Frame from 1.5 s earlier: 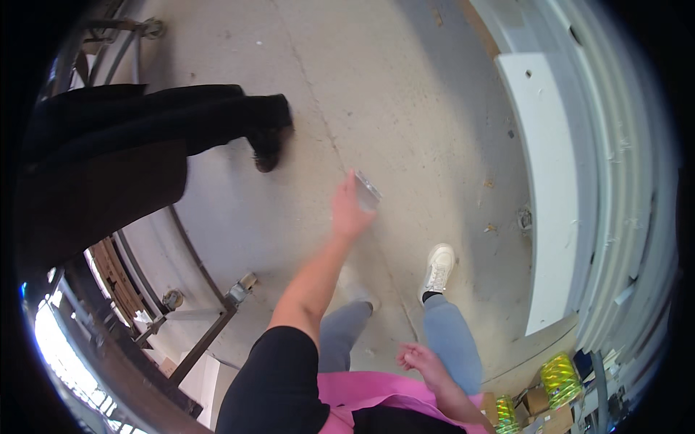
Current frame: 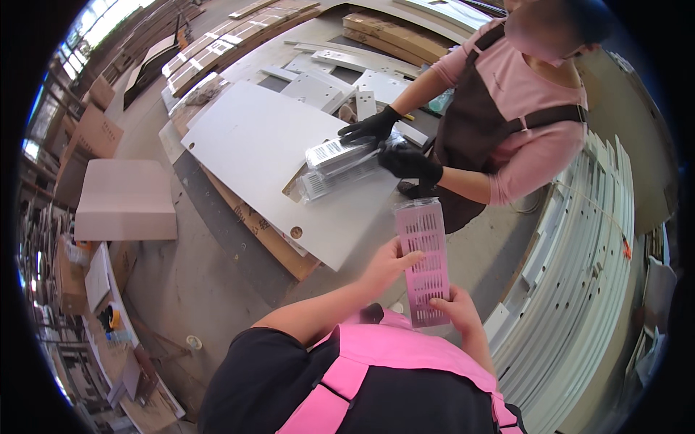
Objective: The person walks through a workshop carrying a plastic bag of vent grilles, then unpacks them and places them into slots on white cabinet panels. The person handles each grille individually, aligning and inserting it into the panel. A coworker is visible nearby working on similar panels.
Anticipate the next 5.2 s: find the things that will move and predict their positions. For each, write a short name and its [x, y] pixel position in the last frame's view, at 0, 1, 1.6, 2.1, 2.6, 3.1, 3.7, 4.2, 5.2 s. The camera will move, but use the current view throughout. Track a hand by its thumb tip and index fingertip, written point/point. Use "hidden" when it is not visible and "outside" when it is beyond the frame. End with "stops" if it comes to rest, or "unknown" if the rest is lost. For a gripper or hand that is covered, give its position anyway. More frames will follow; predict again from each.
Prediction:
plastic-wrapped vent grille: [424, 263] [406, 247] [405, 225] [380, 210] hidden hidden hidden hidden hidden
stack of plastic-wrapped vent grilles: [341, 153] [348, 139] [329, 134] [278, 149] [272, 154] [272, 154] [272, 154] [276, 151] [373, 157]
plastic-wrapped vent grille: [339, 180] [339, 180] [339, 180] [339, 180] [354, 165] [308, 132] [352, 158] [352, 176] [352, 176]
left hand: [420, 253]/[423, 243] [335, 172]/[333, 130] [323, 157]/[319, 127] [277, 174]/[266, 140] [335, 196]/[333, 168] [313, 172]/[301, 152] [358, 193]/[341, 170] [273, 183]/[254, 153] [381, 215]/[350, 178]
right hand: [431, 302]/[429, 290] [436, 264]/[436, 254] [427, 250]/[430, 239] [411, 251]/[419, 228] [430, 204]/[442, 186] [422, 233]/[421, 221] [423, 254]/[422, 243] [430, 264]/[430, 254] [390, 221]/[402, 191]

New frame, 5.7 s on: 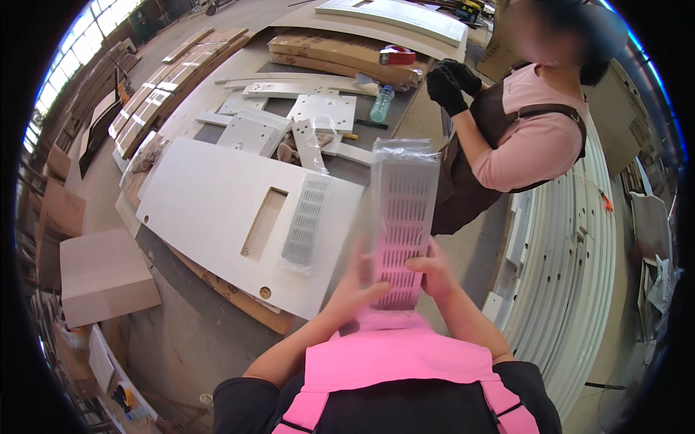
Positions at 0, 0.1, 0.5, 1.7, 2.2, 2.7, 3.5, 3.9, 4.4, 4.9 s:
stack of plastic-wrapped vent grilles: [402, 225] [402, 231] [403, 257] [211, 243] stops
plastic-wrapped vent grille: [305, 221] [305, 221] [305, 221] [306, 213] [314, 209] [320, 195] [354, 178] [382, 204] [375, 222] [374, 221]
left hand: [388, 288]/[362, 240] [396, 294]/[376, 246] [393, 297]/[371, 259] [311, 248]/[284, 221] [330, 246]/[299, 215] [337, 240]/[303, 202] [324, 189]/[311, 181] [339, 210]/[335, 214] [354, 220]/[349, 222] [354, 217]/[350, 219]
right hand: [408, 264]/[400, 230] [409, 270]/[399, 236] [410, 269]/[402, 255] [370, 204]/[363, 206] [323, 185]/[305, 166] [330, 189]/[308, 143] [362, 192]/[333, 154] [382, 203]/[357, 176] [361, 212]/[360, 209] [360, 208]/[361, 205]

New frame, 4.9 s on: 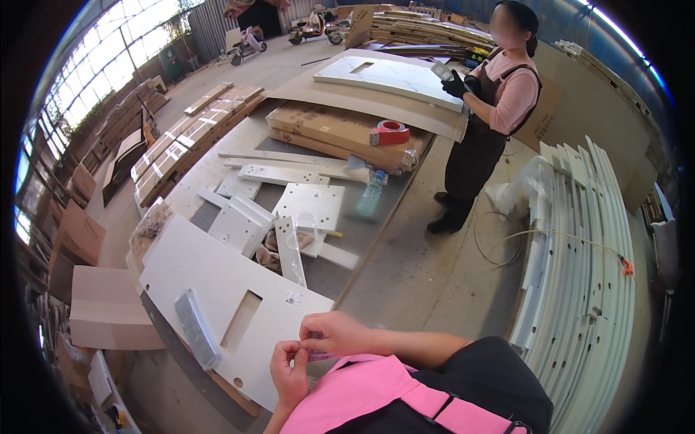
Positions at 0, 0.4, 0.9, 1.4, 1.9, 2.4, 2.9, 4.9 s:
stack of plastic-wrapped vent grilles: [198, 328] [198, 328] [198, 325] [196, 330] [234, 385] outside hidden hidden
plastic-wrapped vent grille: [320, 355] [338, 340] [340, 326] [338, 319] [275, 361] outside hidden hidden
left hand: [302, 348]/[300, 348] [277, 348]/[271, 341] [228, 347]/[193, 340] [221, 354]/[197, 348] outside/[251, 400] outside unknown
right hand: [303, 345]/[308, 339] [321, 318]/[325, 318] [349, 279]/[353, 282] [352, 259]/[353, 263] [247, 297]/[234, 303] outside unknown

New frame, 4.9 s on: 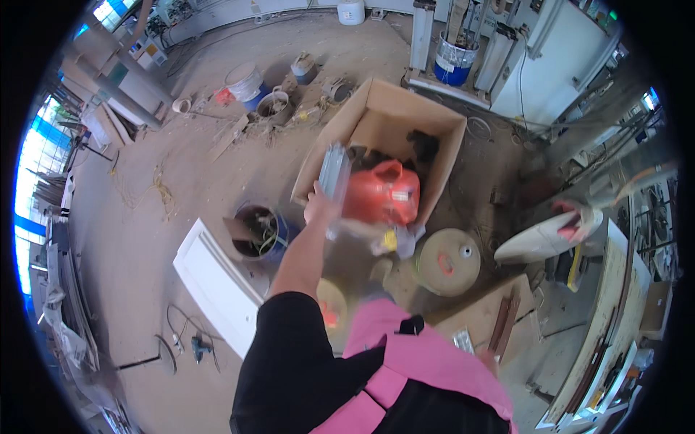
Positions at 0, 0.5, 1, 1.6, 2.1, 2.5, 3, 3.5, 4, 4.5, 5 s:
stack of plastic-wrapped vent grilles: [332, 182] [346, 165] [351, 166] [351, 166] [351, 166] hidden hidden hidden hidden hidden hidden
left hand: [336, 212]/[312, 189] [341, 196]/[331, 170] [346, 206]/[334, 192] [401, 229]/[407, 213] [388, 261]/[391, 244] [424, 325]/[431, 314] [478, 377]/[481, 372] outside outside outside outside
right hand: [477, 344]/[480, 335] [466, 363]/[468, 363] [464, 355]/[464, 352] [453, 344]/[454, 341] [431, 390]/[434, 384] outside [351, 430]/[352, 427] outside outside outside outside

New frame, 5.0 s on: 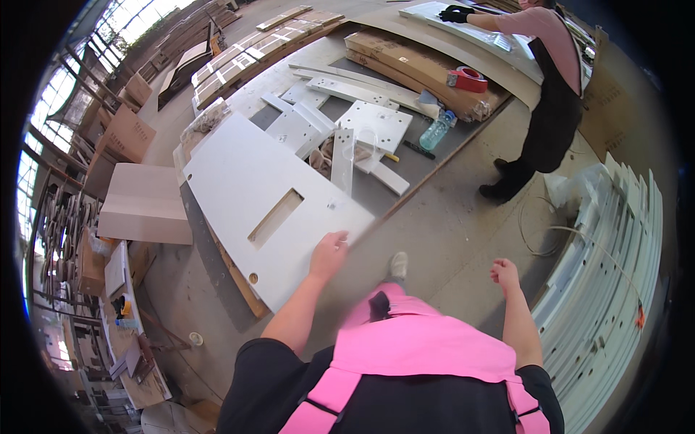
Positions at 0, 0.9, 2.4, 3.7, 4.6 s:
clear plastic wrapper: [356, 149] [377, 134] hidden hidden hidden
narrow white board with drilled holes: [342, 161] [342, 161] [347, 140] hidden hidden
left hand: [346, 243]/[347, 233] [367, 120]/[369, 124] [361, 133]/[329, 123] [477, 63]/[472, 54] [490, 64]/[478, 53]
right hand: [493, 268]/[492, 264] [497, 179]/[491, 171] [517, 231]/[516, 229] [507, 199]/[505, 202] [532, 109]/[523, 108]

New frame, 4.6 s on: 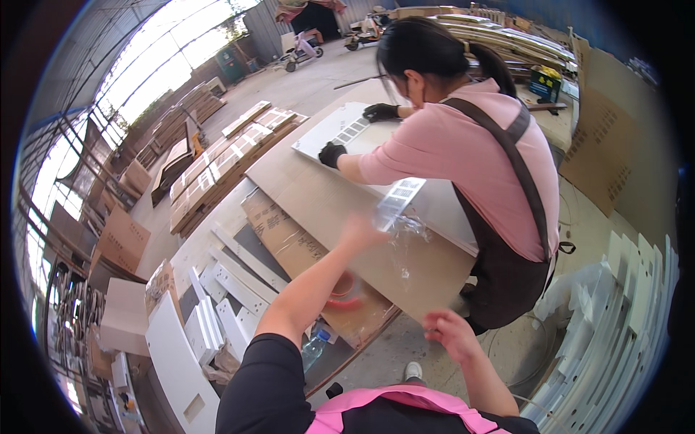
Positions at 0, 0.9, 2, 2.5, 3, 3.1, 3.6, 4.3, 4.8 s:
clear plastic wrapper: hidden [321, 371] [308, 400] [275, 428] [275, 433] outside [272, 431] stops
bare silver vent grille: [395, 203] [264, 379] [195, 406] [200, 405] stops
left hand: [388, 236]/[376, 211] [273, 411]/[263, 376] [198, 414]/[192, 397] [206, 417]/[197, 395] [207, 411]/[192, 394] [207, 408]/[192, 396] [210, 410]/[197, 397] [192, 400]/[183, 394] [186, 404]/[181, 405]
right hand: [439, 322]/[431, 313] [314, 346]/[314, 355] [300, 385]/[303, 384] [268, 415]/[272, 414] [268, 422]/[271, 420] [269, 423]/[272, 422] [265, 421]/[268, 420] stops

